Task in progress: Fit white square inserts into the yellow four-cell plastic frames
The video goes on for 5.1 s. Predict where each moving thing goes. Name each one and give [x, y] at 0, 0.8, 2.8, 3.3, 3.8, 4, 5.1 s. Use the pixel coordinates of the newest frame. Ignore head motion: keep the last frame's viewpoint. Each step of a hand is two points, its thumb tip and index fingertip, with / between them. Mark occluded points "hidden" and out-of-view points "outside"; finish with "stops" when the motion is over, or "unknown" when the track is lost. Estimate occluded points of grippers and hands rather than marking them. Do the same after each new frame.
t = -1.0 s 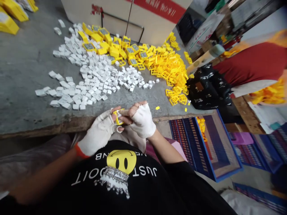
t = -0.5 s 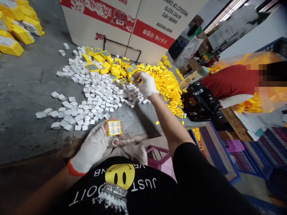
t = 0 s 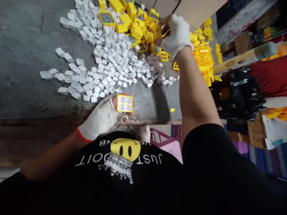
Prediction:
yellow four-cell frame: [125, 103] [130, 114] hidden hidden hidden hidden hidden
white square insert: [128, 100] [133, 112] hidden hidden hidden hidden hidden
yellow plastic housing: [158, 33] [143, 101] hidden hidden hidden hidden hidden
yellow four-cell frame: hidden hidden hidden hidden [130, 105] [138, 111] [135, 116]
left hand: [122, 96]/[127, 96] [129, 108]/[130, 104] unknown
right hand: [135, 68]/[133, 59] [140, 109]/[140, 92] unknown

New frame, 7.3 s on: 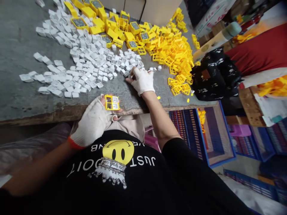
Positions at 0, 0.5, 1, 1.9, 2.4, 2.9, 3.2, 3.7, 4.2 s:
yellow four-cell frame: [113, 103] [126, 113] [120, 109] [109, 102] [108, 102] [104, 100] [99, 97] stops
white square insert: [116, 106] hidden hidden [112, 106] [113, 104] [107, 101] [103, 100] stops
white square insert: [115, 100] hidden hidden [112, 99] [110, 99] [105, 95] [101, 93] stops
white square insert: hidden [124, 108] [117, 105] [106, 99] [105, 100] [99, 97] [96, 95] stops
white square insert: hidden hidden hidden [133, 90] [130, 93] [106, 105] [98, 102] stops
yellow plastic housing: hidden hidden hidden hidden hidden hidden hidden [124, 28] [123, 35]
left hand: [105, 96]/[110, 97] [120, 106]/[125, 106] unknown
right hand: [129, 78]/[130, 74] [121, 114]/[121, 114] [135, 88]/[132, 88] [138, 85]/[135, 84] [127, 96]/[128, 95] [106, 113]/[107, 109] [134, 51]/[129, 47] [124, 31]/[118, 29] [123, 45]/[115, 35]

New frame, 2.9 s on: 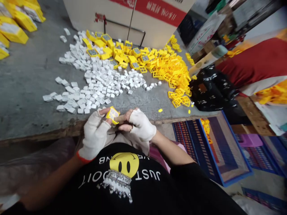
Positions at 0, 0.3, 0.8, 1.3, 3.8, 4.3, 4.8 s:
yellow four-cell frame: [113, 115] [109, 112] [110, 113] [109, 114] hidden [112, 140] hidden
white square insert: [113, 119] [107, 117] [109, 117] [108, 118] hidden hidden hidden
yellow plastic housing: hidden hidden [128, 53] [127, 59] [127, 136] [120, 138] hidden
left hand: [115, 116]/[108, 111] [104, 107]/[106, 107] stops
right hand: [114, 127]/[114, 123] [136, 70]/[132, 67] [128, 56]/[123, 54] [128, 66]/[121, 58] [120, 130]/[108, 119] unknown

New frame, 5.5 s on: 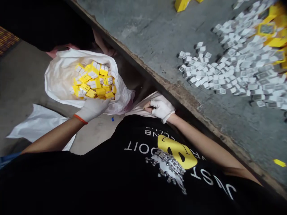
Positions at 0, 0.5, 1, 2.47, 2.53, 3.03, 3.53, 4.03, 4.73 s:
white woven sack of assembled parts: [85, 82] [85, 81] [81, 78] [91, 80] hidden hidden hidden hidden hidden
yellow four-cell frame: hidden hidden hidden hidden hidden hidden hidden [272, 129] [232, 108]
left hand: [105, 104]/[105, 105] [107, 110]/[105, 114] [82, 105]/[85, 105] [59, 39]/[53, 24] unknown
right hand: [142, 111]/[145, 111] [106, 98]/[117, 95] [115, 92]/[122, 88] [152, 110]/[157, 114] [153, 110]/[158, 116] [200, 124]/[203, 126] outside outside/[256, 136] [250, 105]/[246, 102]

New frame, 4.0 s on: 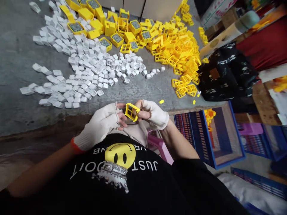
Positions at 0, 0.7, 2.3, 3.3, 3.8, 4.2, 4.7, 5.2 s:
yellow four-cell frame: [132, 112] [108, 115] hidden [95, 125] [88, 120] [88, 116] [103, 118] [106, 117]
white square insert: hidden [124, 89] hidden [99, 128] [93, 123] [93, 119] [106, 121] [109, 121]
white square insert: hidden hidden [98, 125] [93, 129] [87, 125] [86, 120] [101, 121] [103, 120]
white square insert: hidden hidden hidden [99, 118] [90, 116] [91, 113] [106, 115] [110, 115]
white square insert: hidden hidden hidden hidden hidden hidden [120, 98] [116, 107]
left hand: [125, 114]/[124, 111] [106, 112]/[99, 112] unknown
right hand: [133, 118]/[136, 116] [123, 93]/[121, 92] [102, 120]/[98, 118] [98, 123]/[97, 120] [103, 101]/[97, 98] [104, 74]/[99, 71] [118, 103]/[120, 96] [110, 110]/[112, 106]

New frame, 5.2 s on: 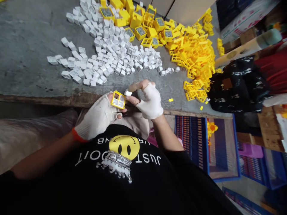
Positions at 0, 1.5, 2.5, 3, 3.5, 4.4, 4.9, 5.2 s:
yellow four-cell frame: [118, 100] [117, 90] [120, 96] [121, 103] [116, 106] hidden hidden hidden
white square insert: [121, 104] [120, 93] [123, 101] hidden hidden hidden hidden hidden
white square insert: [115, 102] [114, 93] [117, 99] hidden hidden hidden hidden hidden
white square insert: [122, 98] [121, 87] [123, 94] hidden hidden hidden hidden hidden
white square insert: [128, 93] [115, 86] [117, 93] hidden hidden hidden hidden hidden
yellow plastic housing: [140, 32] [137, 33] [142, 89] [129, 104] [125, 108] hidden hidden hidden
left hand: [114, 92]/[118, 96] [114, 81]/[116, 84] [116, 90]/[118, 88] [124, 98]/[125, 95] [128, 109]/[125, 99] unknown
right hand: [122, 94]/[124, 92] [137, 40]/[138, 31] [136, 98]/[135, 80] [124, 112]/[121, 89] [119, 115]/[118, 94] unknown

